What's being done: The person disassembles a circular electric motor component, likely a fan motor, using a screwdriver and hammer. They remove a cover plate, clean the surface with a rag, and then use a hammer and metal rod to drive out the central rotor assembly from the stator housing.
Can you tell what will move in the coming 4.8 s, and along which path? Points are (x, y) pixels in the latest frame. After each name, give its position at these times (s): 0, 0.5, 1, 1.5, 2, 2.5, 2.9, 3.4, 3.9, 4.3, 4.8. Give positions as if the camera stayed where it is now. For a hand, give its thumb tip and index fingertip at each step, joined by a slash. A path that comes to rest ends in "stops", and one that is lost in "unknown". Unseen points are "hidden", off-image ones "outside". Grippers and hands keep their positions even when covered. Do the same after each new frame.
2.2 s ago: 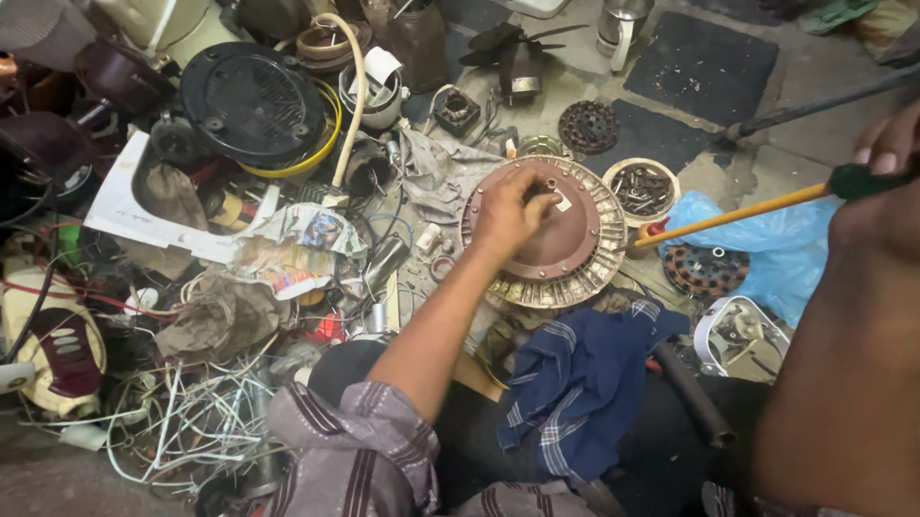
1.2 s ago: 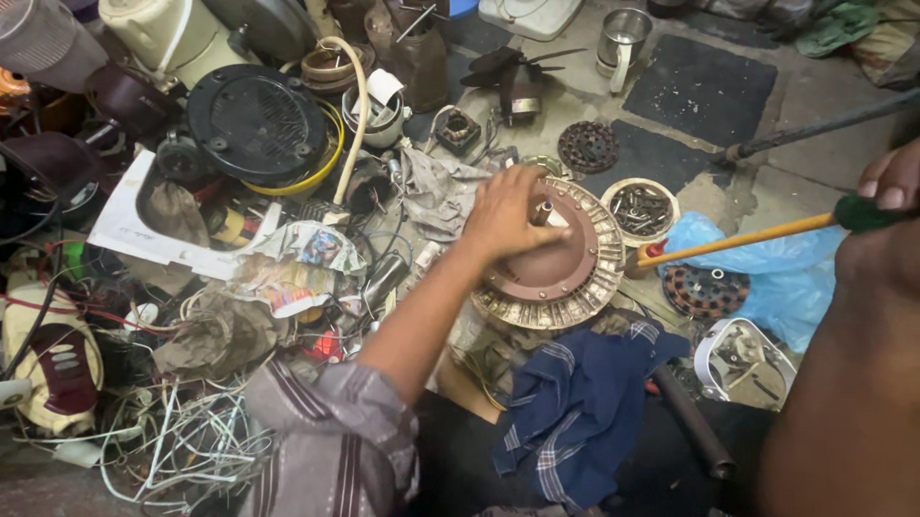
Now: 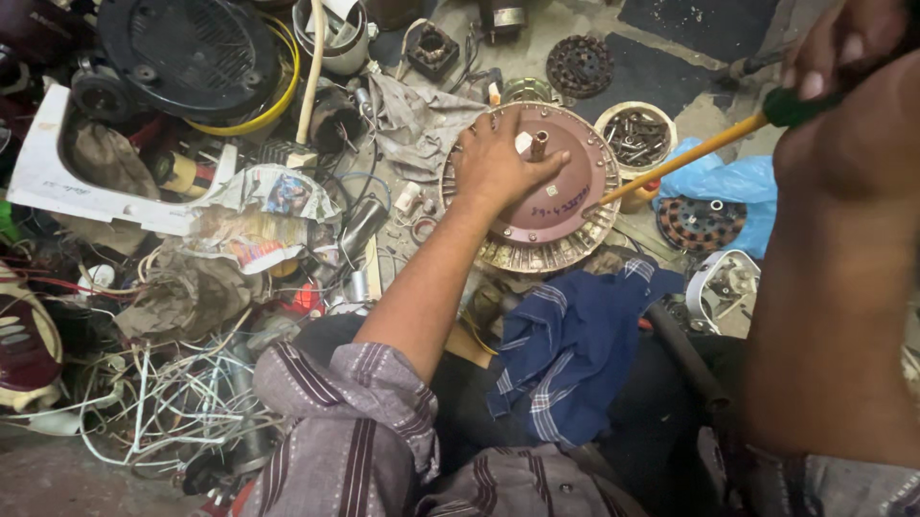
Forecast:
reddish-brown ceiling fan motor: (535, 181) (535, 177) (535, 176) (537, 172) (538, 172) (506, 139) (510, 196) (458, 186) (429, 151) (423, 144) (436, 149)
screwdriver with green handle and yellow shaft: (747, 125) (746, 128) (768, 125) (698, 120) (722, 138) (634, 322) (591, 414) stops
blue plaid cloth: (578, 352) (578, 352) (578, 352) (578, 352) (578, 352) (578, 352) (578, 352) (508, 453) (334, 304) (352, 401) (269, 507)
left hand: (567, 163)/(513, 106) (567, 162)/(513, 105) (569, 161)/(514, 105) (564, 157)/(516, 98) (563, 157)/(518, 97) (513, 102)/(470, 83) (454, 136)/(501, 117) (448, 164)/(498, 133) (400, 152)/(456, 123) (394, 142)/(450, 108) (428, 129)/(485, 97)
right hand: (916, 25)/(847, 85) (915, 23)/(837, 75) outside/(840, 66) outside/(779, 76) (787, 6)/(726, 70) (779, 322)/(768, 351) (690, 381)/(716, 347) (587, 404)/(591, 379) (430, 213)/(412, 193) (462, 379)/(462, 359) (486, 361)/(487, 340)

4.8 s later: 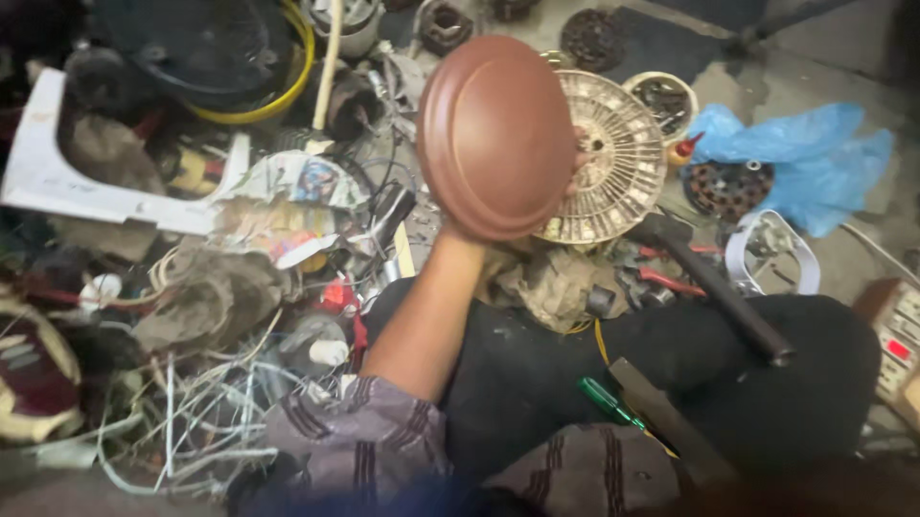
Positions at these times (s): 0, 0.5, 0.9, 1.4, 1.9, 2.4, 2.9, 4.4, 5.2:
reddish-brown ceiling fan motor: (496, 138) (494, 150) (498, 155) (508, 161) (483, 152) (470, 170) (464, 145) (481, 150) (564, 167)
blue plaid cloth: (388, 503) (440, 481) (467, 419) (485, 393) stops
dirty tan rag: (553, 284) (553, 284) (553, 284) (563, 190) (525, 301) (492, 174) (513, 162) (536, 189) (549, 289)
metal-handled hammer: (712, 287) (712, 287) (712, 287) (712, 287) (712, 287) hidden hidden (659, 189) hidden
left hand: (497, 116)/(540, 86) (483, 108)/(524, 77) (491, 136)/(533, 103) (497, 127)/(537, 98) (490, 137)/(529, 110) (476, 127)/(504, 95) (504, 149)/(540, 122) (466, 113)/(501, 78) (571, 155)/(536, 118)
right hand: (557, 343)/(554, 324) (501, 354)/(493, 329) (534, 363)/(524, 337) (573, 214)/(587, 200) (530, 293)/(539, 282) (503, 137)/(504, 81) (657, 280)/(684, 256) (640, 221)/(657, 196) (636, 167)/(608, 155)

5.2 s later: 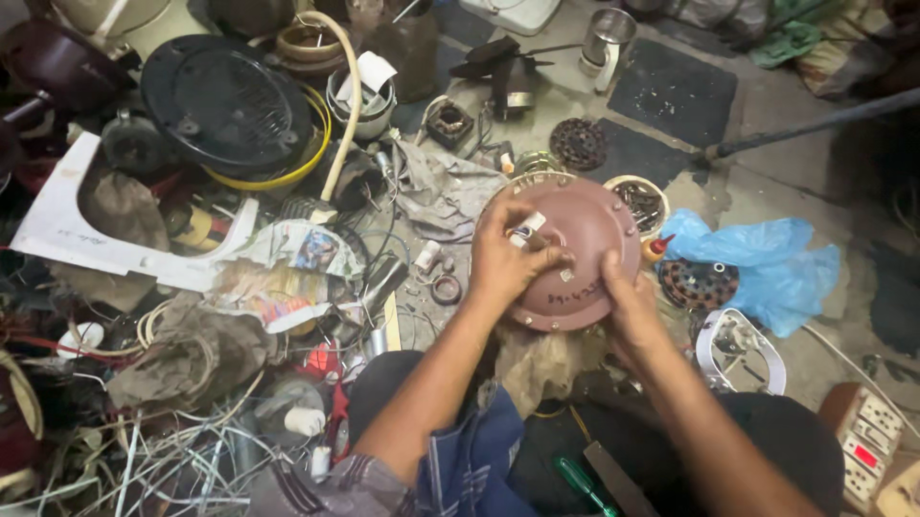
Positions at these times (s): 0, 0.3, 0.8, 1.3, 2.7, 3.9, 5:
reddish-brown ceiling fan motor: (558, 253) (567, 260) (565, 252) (573, 243) (476, 262) (478, 259) (576, 236)
dirty tan rag: (546, 362) (546, 362) (546, 362) (546, 362) (506, 283) (510, 295) (599, 356)
metal-handled hammer: hidden hidden hidden hidden hidden (593, 247) (686, 463)
left hand: (566, 245)/(537, 211) (566, 241)/(564, 225) (572, 225)/(555, 215) (565, 229)/(557, 201) (492, 229)/(491, 191) (508, 232)/(494, 187) (599, 228)/(597, 195)
right hand: (620, 259)/(595, 246) (622, 259)/(594, 248) (623, 253)/(593, 240) (629, 245)/(606, 235) (529, 252)/(536, 194) (556, 260)/(569, 243) (590, 437)/(591, 406)

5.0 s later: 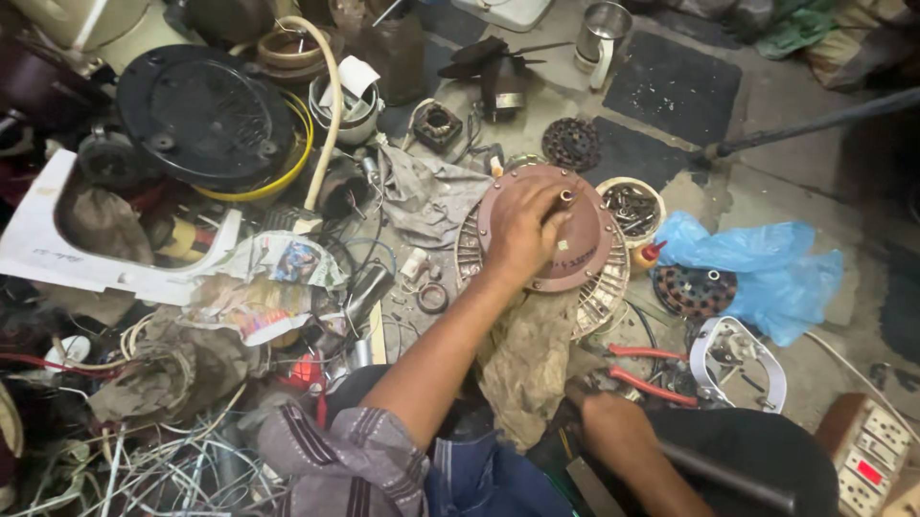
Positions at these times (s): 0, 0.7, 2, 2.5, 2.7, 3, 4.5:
reddish-brown ceiling fan motor: (543, 230) (535, 229) (679, 236) (670, 255) (686, 257) (692, 241) (530, 232)
dirty tan rag: (526, 359) (526, 359) (526, 359) (526, 359) (526, 359) (533, 340) (521, 367)
metal-handled hammer: (668, 452) (638, 429) (638, 429) (638, 429) (638, 429) (638, 429) hidden
left hand: (566, 220)/(561, 185) (546, 206)/(528, 182) (661, 340)/(596, 105) (670, 322)/(695, 248) (642, 348)/(616, 340) (547, 311)/(530, 238) (478, 203)/(480, 187)
right hand: (573, 430)/(573, 399) (583, 247)/(599, 216) outside outside outside outside/(875, 161) (536, 223)/(560, 203)

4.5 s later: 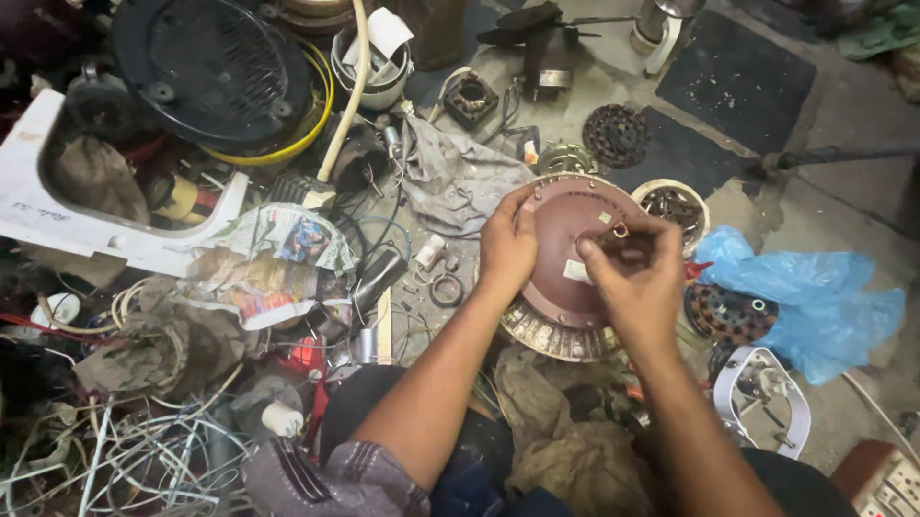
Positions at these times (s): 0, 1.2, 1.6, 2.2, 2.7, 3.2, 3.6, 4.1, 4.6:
reddish-brown ceiling fan motor: (582, 251) (589, 247) (591, 267) (610, 280) (591, 265) (571, 247) (581, 253) (578, 251) (572, 262)
dirty tan rag: (575, 448) (575, 448) (575, 448) (575, 448) (617, 514) (662, 323) (604, 406) (551, 464) (551, 464)
metal-handled hammer: hidden hidden hidden (689, 516) (696, 516) (763, 363) (781, 481) (794, 316) (757, 286)
left hand: (527, 207)/(530, 187) (590, 240)/(582, 231) (614, 249)/(612, 240) (537, 226)/(545, 210) (632, 265)/(617, 219) (580, 245)/(597, 209) (618, 244)/(614, 221) (611, 243)/(611, 219) (599, 250)/(610, 225)
right hand: (595, 247)/(627, 228) (685, 239)/(692, 213) (656, 260)/(657, 241) (642, 443)/(651, 433) (628, 463)/(636, 446) (693, 310)/(708, 281) (724, 463)/(672, 406) (766, 305)/(799, 273) (731, 306)/(763, 265)

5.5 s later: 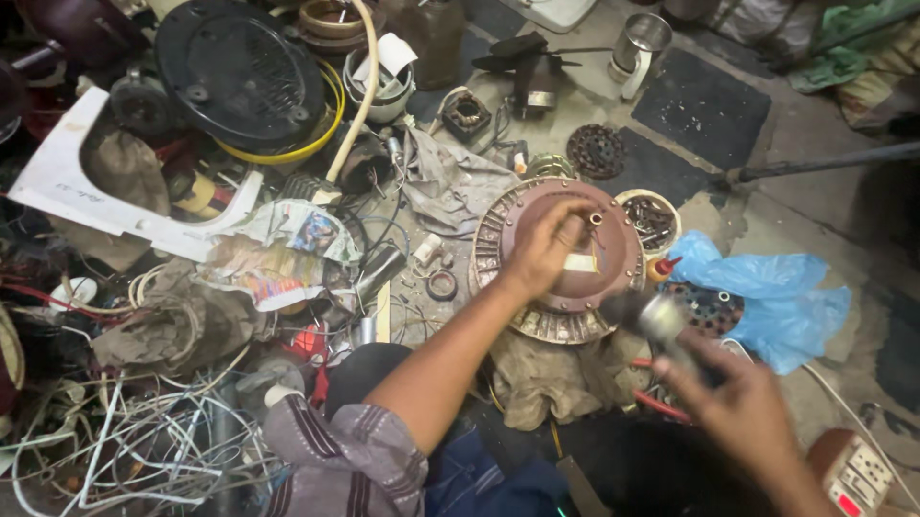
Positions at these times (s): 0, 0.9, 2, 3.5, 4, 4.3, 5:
metal-handled hammer: (678, 348) (682, 386) (591, 387) (578, 399) stops
left hand: (587, 228)/(588, 209) (598, 234)/(593, 211) (525, 220)/(510, 212) (504, 228)/(499, 202) (515, 252)/(503, 231) (507, 237)/(497, 240) (501, 236)/(497, 225)
right hand: (659, 363)/(674, 328) (668, 403)/(674, 367) (585, 374)/(587, 353) (571, 228)/(582, 200) (598, 186)/(585, 220) (572, 239)/(585, 201) (573, 223)/(578, 212)

